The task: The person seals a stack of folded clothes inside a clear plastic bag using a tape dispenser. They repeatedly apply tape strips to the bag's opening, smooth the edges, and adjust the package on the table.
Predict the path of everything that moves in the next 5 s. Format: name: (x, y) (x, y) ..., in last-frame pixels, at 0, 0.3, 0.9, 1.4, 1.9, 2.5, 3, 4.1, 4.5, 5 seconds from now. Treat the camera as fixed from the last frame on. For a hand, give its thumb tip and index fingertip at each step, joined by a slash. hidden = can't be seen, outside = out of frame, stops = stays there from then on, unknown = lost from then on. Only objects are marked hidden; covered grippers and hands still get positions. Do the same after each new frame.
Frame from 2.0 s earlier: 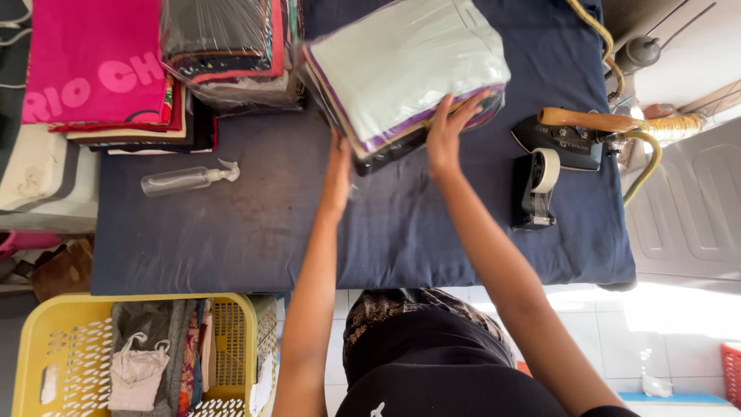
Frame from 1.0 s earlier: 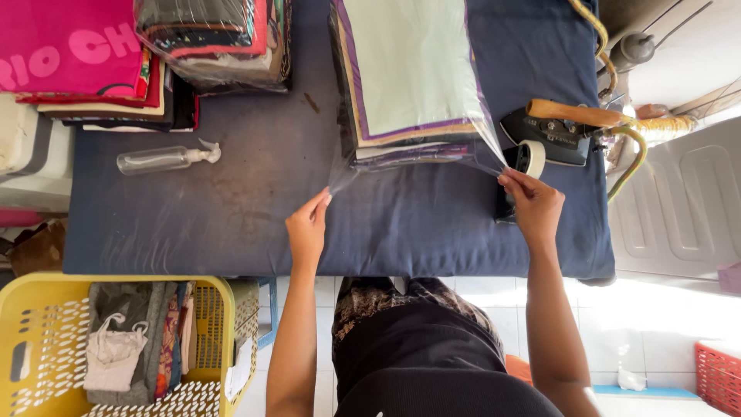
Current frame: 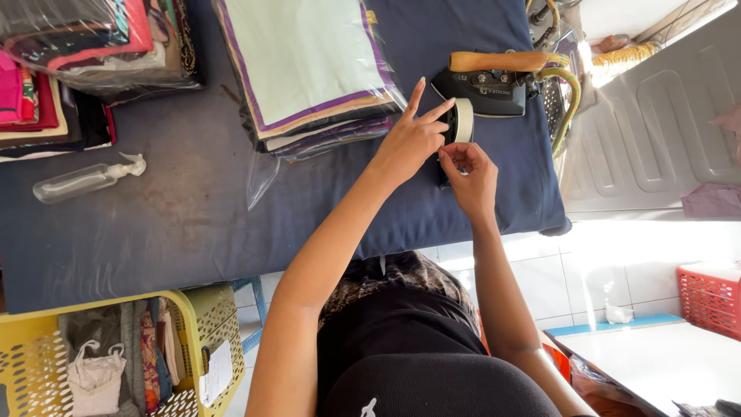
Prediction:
clear plastic bag of folded clothes with pale green top: (310, 67) (310, 66) (311, 72) (317, 68) (317, 68) (317, 68) (318, 54) (323, 73) stops
left hand: (430, 141)/(428, 151) (434, 143)/(437, 147) (436, 153)/(441, 149) (262, 175)/(225, 158) (250, 224)/(232, 210) (200, 65)/(196, 36) (216, 25)/(234, 23) (222, 26)/(250, 29) (224, 27)/(252, 29) (222, 22)/(246, 25)
right hand: (442, 152)/(444, 150) (445, 148)/(448, 147) (450, 153)/(452, 144) (399, 168)/(399, 163) (244, 222)/(233, 213) outside outside/(372, 2) (376, 13)/(375, 8) (374, 18)/(371, 10) (375, 32)/(378, 16)

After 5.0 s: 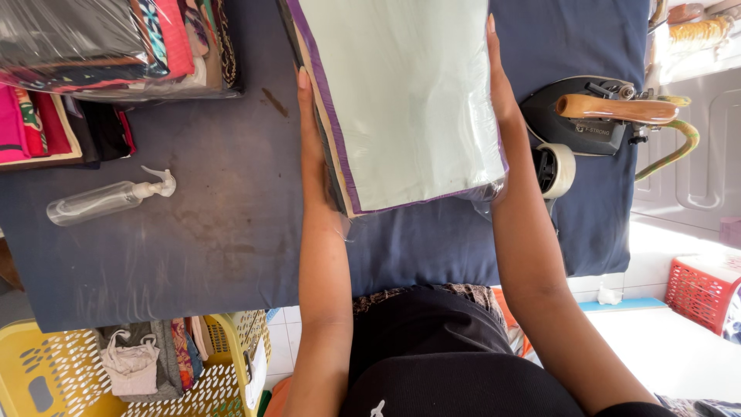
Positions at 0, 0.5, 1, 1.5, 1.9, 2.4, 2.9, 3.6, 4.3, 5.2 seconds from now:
clear plastic bag of folded clothes with pale green top: (396, 98) (396, 100) (395, 99) (394, 103) (403, 100) (402, 104) (404, 91) (396, 95) (413, 130) (446, 175)
left hand: (303, 73)/(321, 48) (305, 76)/(324, 51) (306, 75)/(318, 51) (301, 74)/(322, 47) (289, 79)/(270, 40) (278, 110)/(258, 63) (313, 106)/(311, 69) (313, 99)/(323, 80) (238, 133)/(239, 96) (331, 256)/(352, 255)
right hand: (480, 50)/(483, 16) (469, 57)/(485, 16) (461, 65)/(483, 21) (465, 60)/(481, 19) (507, 34)/(486, 17) (520, 60)/(514, 15) (501, 58)/(481, 33) (474, 70)/(486, 38) (553, 94)/(566, 71) (330, 281)/(335, 277)

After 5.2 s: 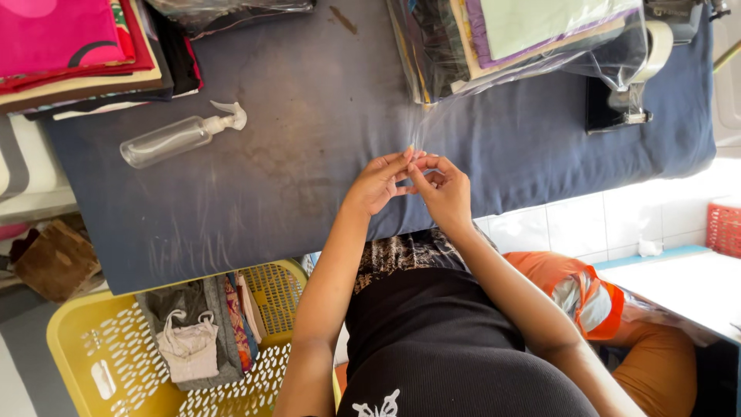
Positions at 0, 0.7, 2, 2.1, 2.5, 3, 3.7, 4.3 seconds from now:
clear plastic bag of folded clothes with pale green top: (521, 29) (510, 33) outside outside outside (473, 1) outside outside
left hand: (406, 150)/(422, 155) (420, 154)/(427, 153) (353, 35)/(338, 6) outside outside outside outside outside
right hand: (413, 167)/(414, 168) (424, 154)/(430, 155) outside outside outside outside outside outside

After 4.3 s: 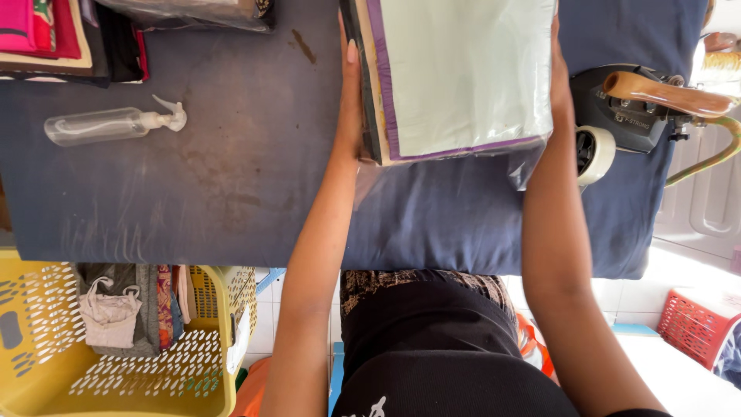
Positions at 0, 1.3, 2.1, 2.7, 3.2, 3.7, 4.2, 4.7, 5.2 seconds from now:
clear plastic bag of folded clothes with pale green top: (454, 67) (456, 71) (481, 76) (484, 90) (464, 80) (475, 79) (471, 78) (468, 86) (473, 121)
left hand: (345, 51)/(341, 22) (341, 60)/(330, 15) (343, 210)/(338, 183) (372, 233)/(367, 224) (443, 176)/(438, 176) (439, 176)/(434, 174) (375, 254)/(365, 253) (339, 196)/(346, 176) (360, 177)/(392, 181)
right hand: (556, 17)/(544, 5) (378, 166)/(355, 177) (581, 206)/(589, 193) (546, 228)/(554, 229) (472, 184)/(477, 191) (463, 178)/(470, 181) (499, 228)/(514, 236) (382, 204)/(390, 198) (410, 232)/(416, 222)

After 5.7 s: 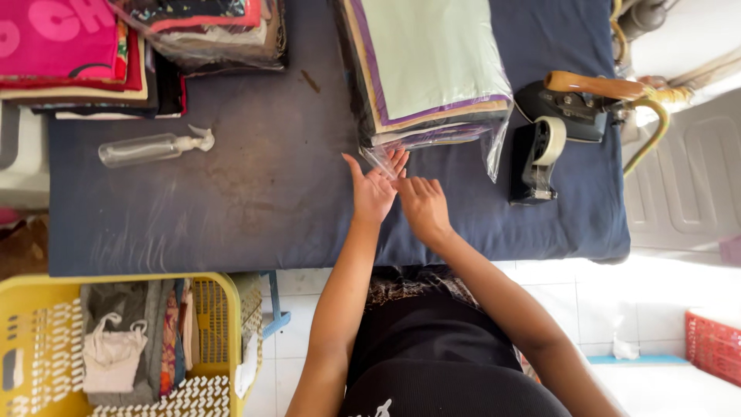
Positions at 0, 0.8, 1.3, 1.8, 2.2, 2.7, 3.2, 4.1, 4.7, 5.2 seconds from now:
clear plastic bag of folded clothes with pale green top: (426, 64) (426, 89) (426, 89) (426, 89) (426, 89) (426, 89) (426, 89) (381, 114) (388, 107) (386, 102)
strip of clear tape: hidden hidden (539, 188) (544, 216) (537, 226) (526, 229) (443, 240) (384, 206) (392, 202) (395, 200)
left hand: (343, 159)/(394, 151) (442, 218)/(446, 213) (538, 212)/(533, 176) (528, 202)/(522, 176) (543, 207)/(522, 171) (534, 215)/(532, 183) (445, 236)/(444, 226) (385, 204)/(389, 199) (396, 188)/(398, 189) (400, 188)/(402, 188)
right hand: (398, 188)/(398, 186) (483, 210)/(482, 202) (549, 191)/(548, 191) (553, 216)/(552, 231) (539, 235)/(536, 243) (526, 239)/(524, 248) (437, 247)/(442, 244) (378, 210)/(393, 206) (386, 204)/(398, 200) (388, 202)/(401, 196)

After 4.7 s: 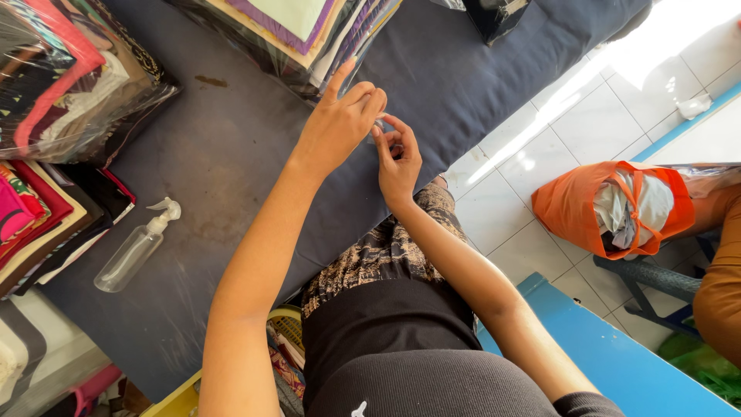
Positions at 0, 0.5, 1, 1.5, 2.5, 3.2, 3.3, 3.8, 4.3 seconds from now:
clear plastic bag of folded clothes with pale green top: (295, 23) (289, 19) (288, 18) outside outside outside outside outside outside
strip of clear tape: (380, 124) (381, 120) (381, 121) (381, 100) (371, 51) (366, 42) (365, 43) (369, 46) (370, 49)
left hand: (372, 106)/(374, 106) (377, 103)/(377, 101) (382, 106)/(391, 85) unknown
right hand: (376, 130)/(385, 118) (377, 127)/(384, 111) (380, 119)/(382, 115) (380, 93)/(383, 92) (367, 47)/(372, 46) (362, 40)/(370, 40) (362, 41)/(373, 36) (363, 35)/(381, 24) (376, 29)/(381, 26)

